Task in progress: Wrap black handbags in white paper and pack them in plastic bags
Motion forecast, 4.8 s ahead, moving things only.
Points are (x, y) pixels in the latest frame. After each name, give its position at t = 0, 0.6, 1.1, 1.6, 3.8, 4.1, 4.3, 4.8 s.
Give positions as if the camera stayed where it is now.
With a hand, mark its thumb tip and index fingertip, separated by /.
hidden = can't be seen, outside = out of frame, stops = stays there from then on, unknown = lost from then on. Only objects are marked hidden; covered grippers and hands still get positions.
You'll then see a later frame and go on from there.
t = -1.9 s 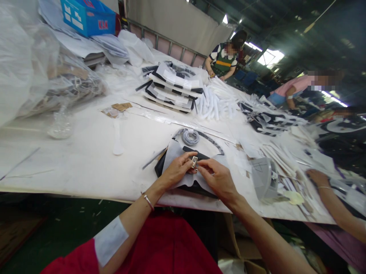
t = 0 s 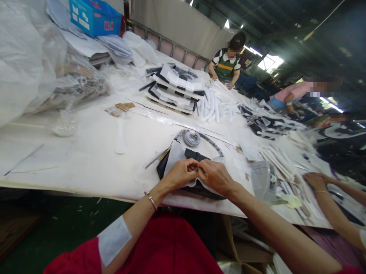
black handbag with metal clasp: (192, 171) (192, 172) (194, 172) (196, 171) (199, 174) (199, 174) (203, 175) (195, 172)
white wrapping paper sheet: (192, 169) (193, 169) (196, 170) (198, 171) (203, 172) (202, 171) (205, 172) (197, 173)
left hand: (197, 173)/(200, 169) (191, 168)/(193, 169) (191, 165)/(192, 166) (195, 158)/(196, 157) unknown
right hand: (201, 169)/(200, 172) (198, 170)/(198, 170) (194, 171)/(200, 163) (195, 175)/(200, 156) (199, 174)/(198, 164) (199, 174)/(198, 163) (199, 174)/(199, 163) (201, 172)/(201, 169)

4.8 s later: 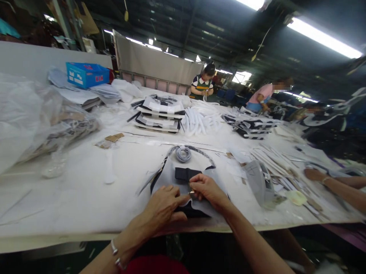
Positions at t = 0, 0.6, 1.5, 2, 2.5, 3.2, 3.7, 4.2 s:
black handbag with metal clasp: (186, 186) (188, 188) (188, 188) (188, 192) (188, 192) (190, 174) (188, 172) (187, 172)
white wrapping paper sheet: (188, 186) (188, 190) (188, 191) (188, 195) (188, 194) (190, 174) stops
left hand: (184, 220)/(189, 199) (185, 221)/(187, 210) (183, 221)/(192, 203) (185, 217)/(192, 208) (184, 215)/(193, 205) (174, 187)/(175, 184) (175, 187)/(188, 170) (180, 192)/(197, 184)
right hand: (190, 184)/(191, 182) (191, 194)/(190, 193) (192, 195)/(191, 200) (190, 200)/(189, 201) (191, 199)/(189, 201) (210, 192)/(202, 185) (196, 196)/(192, 170) (200, 187)/(195, 181)

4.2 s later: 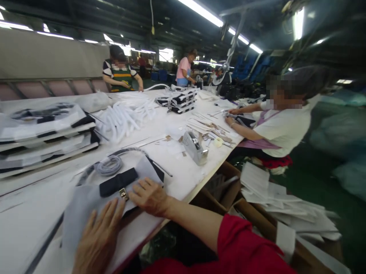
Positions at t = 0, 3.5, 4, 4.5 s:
black handbag with metal clasp: (117, 194) (136, 189) stops
left hand: (111, 227)/(124, 205) (126, 213)/(126, 200) unknown
right hand: (135, 201)/(129, 197) (158, 126)/(159, 123) (133, 133)/(134, 129) (145, 133)/(148, 129)

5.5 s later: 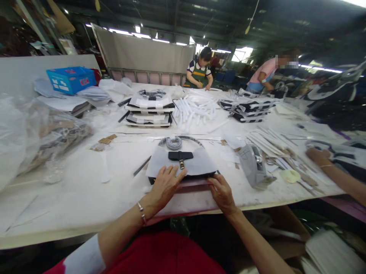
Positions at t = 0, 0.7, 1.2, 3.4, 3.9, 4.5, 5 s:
white rectangular padding strip: hidden hidden hidden hidden hidden (238, 126) (179, 170)
right hand: (213, 182)/(206, 178) (197, 174)/(188, 170) (197, 178)/(189, 175) (220, 197)/(218, 186) (268, 158)/(263, 156) (257, 141)/(259, 136) (204, 171)/(198, 172)

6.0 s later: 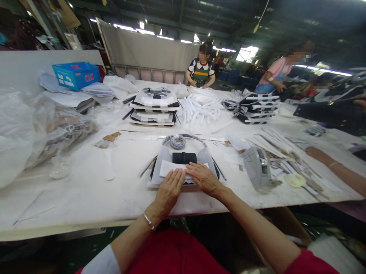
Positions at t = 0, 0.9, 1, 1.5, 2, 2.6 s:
white wrapping paper sheet: (182, 168) (184, 168) (184, 168) (184, 169) (184, 168) (184, 161)
left hand: (177, 184)/(188, 172) (185, 181)/(185, 174) (184, 181)/(185, 173) (180, 186)/(188, 176) (179, 183)/(187, 174) (180, 174)/(187, 167)
right hand: (194, 176)/(184, 171) (190, 183)/(187, 170) (190, 183)/(187, 169) (191, 183)/(186, 174) (191, 186)/(187, 173) (191, 174)/(187, 165)

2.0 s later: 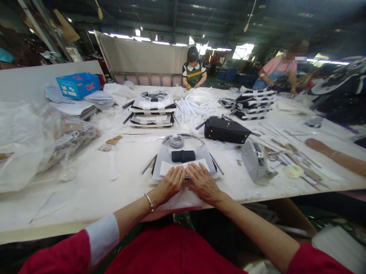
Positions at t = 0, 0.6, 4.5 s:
black handbag with metal clasp: (183, 164) (183, 157) (179, 157)
white wrapping paper sheet: (182, 165) (182, 158) (175, 157)
white rectangular padding strip: (184, 168) (183, 161) (178, 160)
left hand: (178, 179)/(185, 171) (178, 171)/(185, 164) (172, 169)/(183, 160)
right hand: (190, 182)/(185, 169) (189, 170)/(185, 162) (255, 210)/(254, 216)

